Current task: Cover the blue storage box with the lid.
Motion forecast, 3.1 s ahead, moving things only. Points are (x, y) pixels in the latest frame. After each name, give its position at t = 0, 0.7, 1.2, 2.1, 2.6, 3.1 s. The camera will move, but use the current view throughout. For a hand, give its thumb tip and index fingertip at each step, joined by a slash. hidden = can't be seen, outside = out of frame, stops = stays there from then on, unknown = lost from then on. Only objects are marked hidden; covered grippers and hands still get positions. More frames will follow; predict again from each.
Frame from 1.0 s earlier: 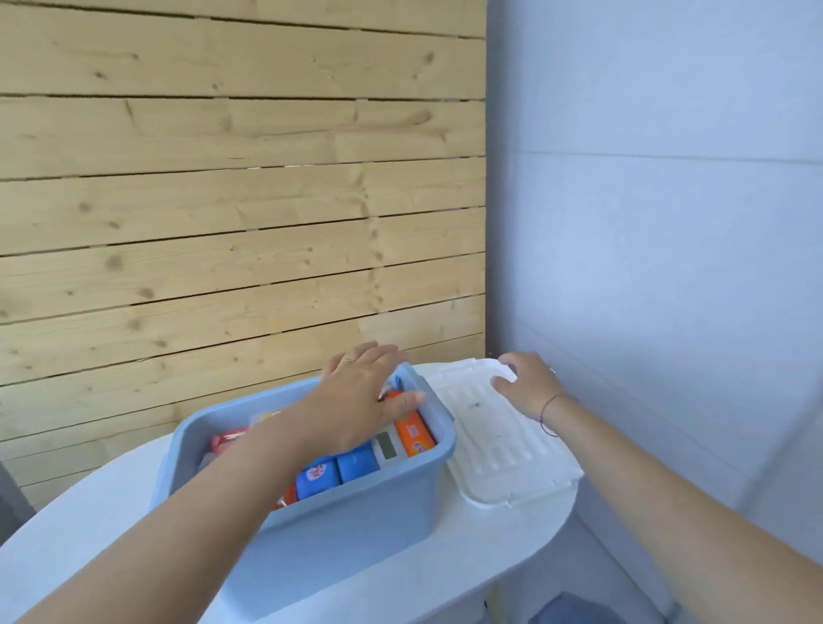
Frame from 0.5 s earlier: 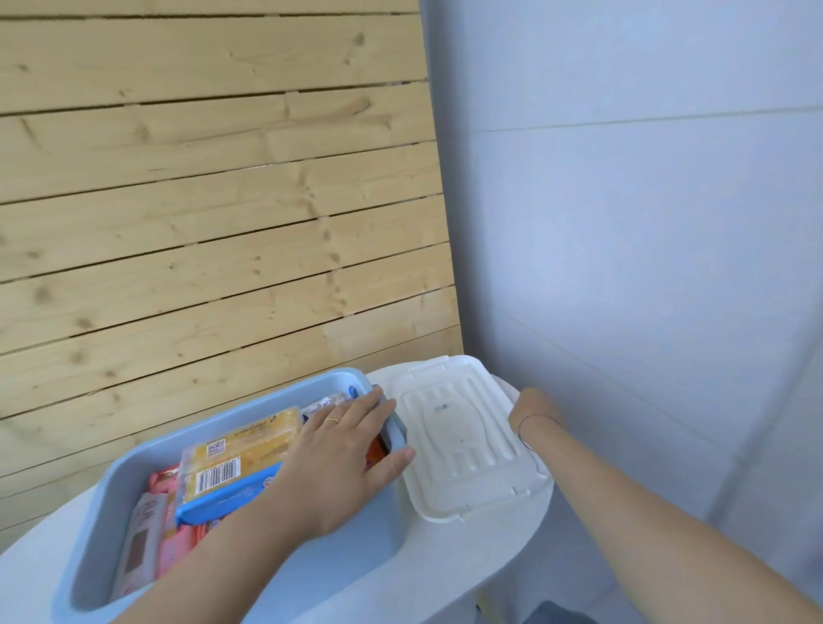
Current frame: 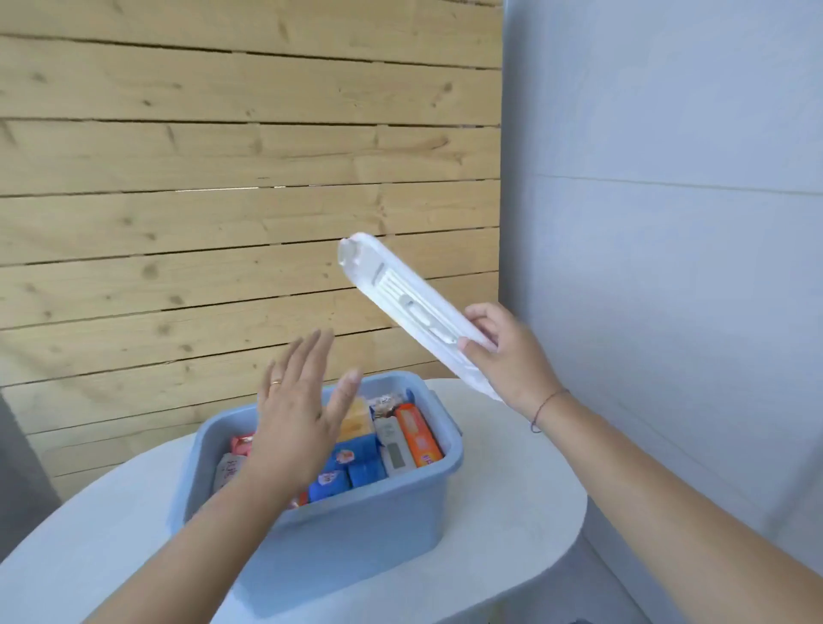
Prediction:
white plastic lid with handle: (424, 315) (319, 436) (321, 437) (324, 441) (327, 441) (313, 449)
left hand: (351, 370)/(330, 325) (197, 433)/(202, 452) (188, 453)/(210, 467) (202, 445)/(198, 479) (182, 459)/(196, 474) (215, 490)/(153, 456)
right hand: (460, 340)/(456, 322) (394, 380)/(404, 364) (407, 374)/(405, 385) (406, 388)/(422, 395) (423, 383)/(427, 400) (412, 425)/(426, 383)

